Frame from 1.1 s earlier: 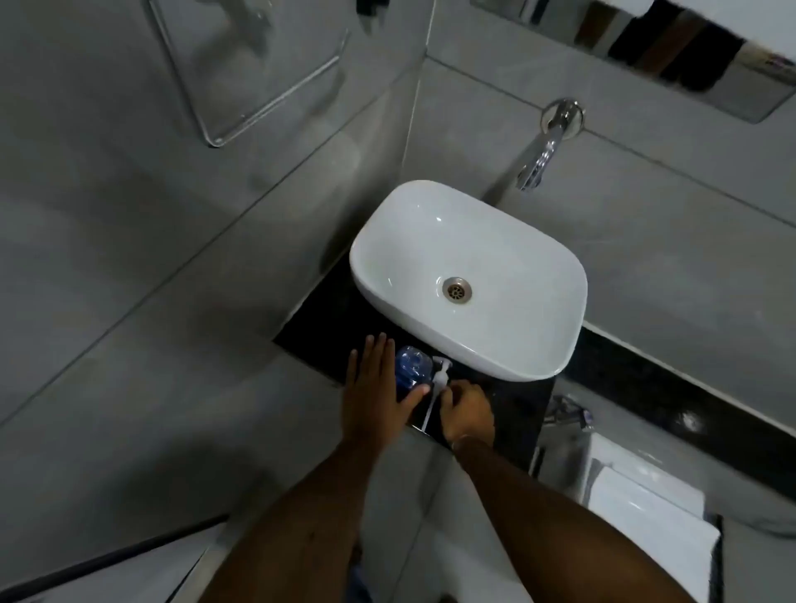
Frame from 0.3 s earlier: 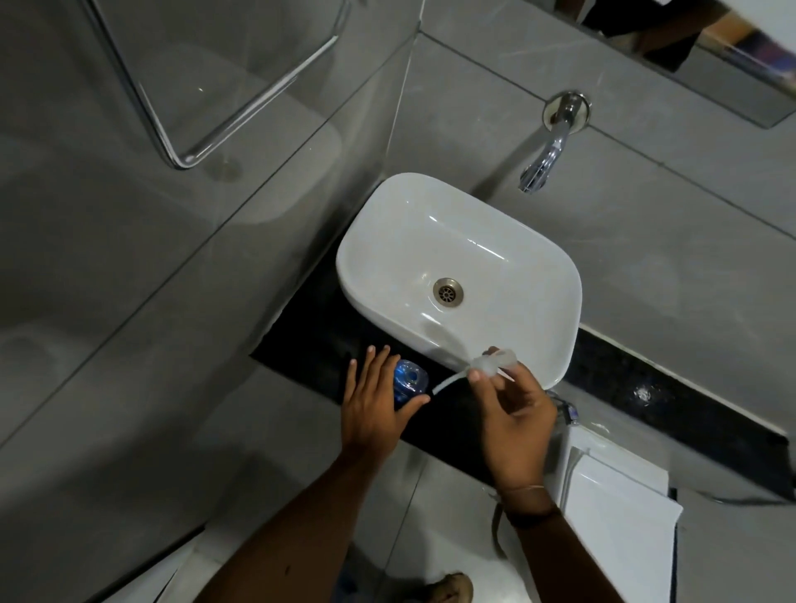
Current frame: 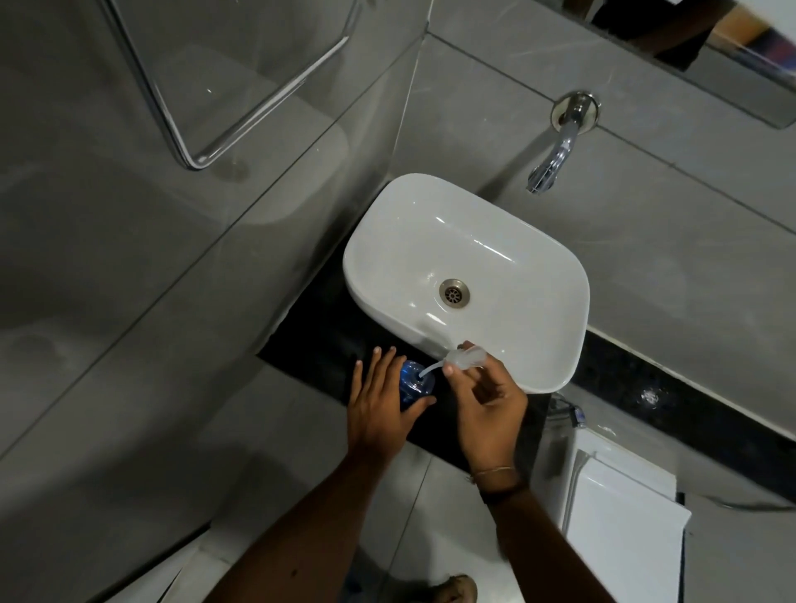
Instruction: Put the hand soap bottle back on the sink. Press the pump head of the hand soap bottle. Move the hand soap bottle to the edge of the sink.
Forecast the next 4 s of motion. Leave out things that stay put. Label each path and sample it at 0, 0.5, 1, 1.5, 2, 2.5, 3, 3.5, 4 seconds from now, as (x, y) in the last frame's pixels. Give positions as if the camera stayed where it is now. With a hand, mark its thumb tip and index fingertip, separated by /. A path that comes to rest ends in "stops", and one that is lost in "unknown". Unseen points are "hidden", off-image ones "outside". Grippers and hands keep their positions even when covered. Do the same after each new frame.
blue hand soap bottle: (414, 383) (410, 382) (414, 382) (413, 381) (411, 378) (414, 382) (412, 381) (414, 384) (369, 351)
white pump head with tube: (461, 359) (424, 373) (425, 374) (423, 377) (424, 378) (423, 378) (421, 376) (423, 375) (376, 340)
left hand: (430, 395)/(397, 357) (419, 392)/(396, 356) (413, 387)/(397, 359) (413, 394)/(396, 357) (410, 391)/(397, 360) (411, 400)/(397, 358) (415, 398)/(397, 361) (430, 398)/(400, 358) (386, 363)/(355, 324)
right hand: (449, 370)/(459, 352) (417, 385)/(425, 365) (402, 399)/(426, 381) (413, 405)/(423, 357) (399, 378)/(417, 376) (410, 410)/(425, 356) (405, 397)/(412, 363) (433, 387)/(424, 380) (388, 350)/(380, 343)

